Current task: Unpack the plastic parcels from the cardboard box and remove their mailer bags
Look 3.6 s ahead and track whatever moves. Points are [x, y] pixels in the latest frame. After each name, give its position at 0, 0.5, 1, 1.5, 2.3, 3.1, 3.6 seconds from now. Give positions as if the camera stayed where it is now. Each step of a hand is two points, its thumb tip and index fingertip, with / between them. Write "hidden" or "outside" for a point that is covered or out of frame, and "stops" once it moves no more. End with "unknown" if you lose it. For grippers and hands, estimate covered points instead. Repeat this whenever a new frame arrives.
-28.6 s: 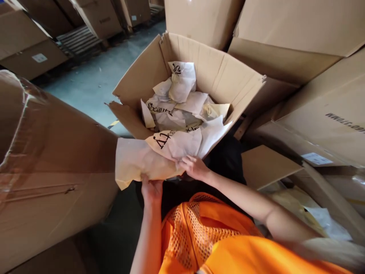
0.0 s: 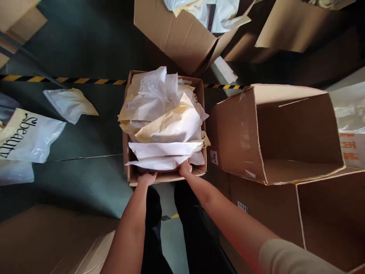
small white and yellow parcel: [71, 104] [71, 104] [71, 104] [71, 104] [71, 104] outside hidden
large Sbeauty mailer bag: [30, 137] [30, 137] [30, 137] [30, 137] [30, 137] [8, 125] outside
left hand: [156, 170]/[153, 172] [148, 213]/[146, 206] [102, 259]/[108, 241] [70, 240]/[80, 228] [20, 160]/[32, 159] outside outside

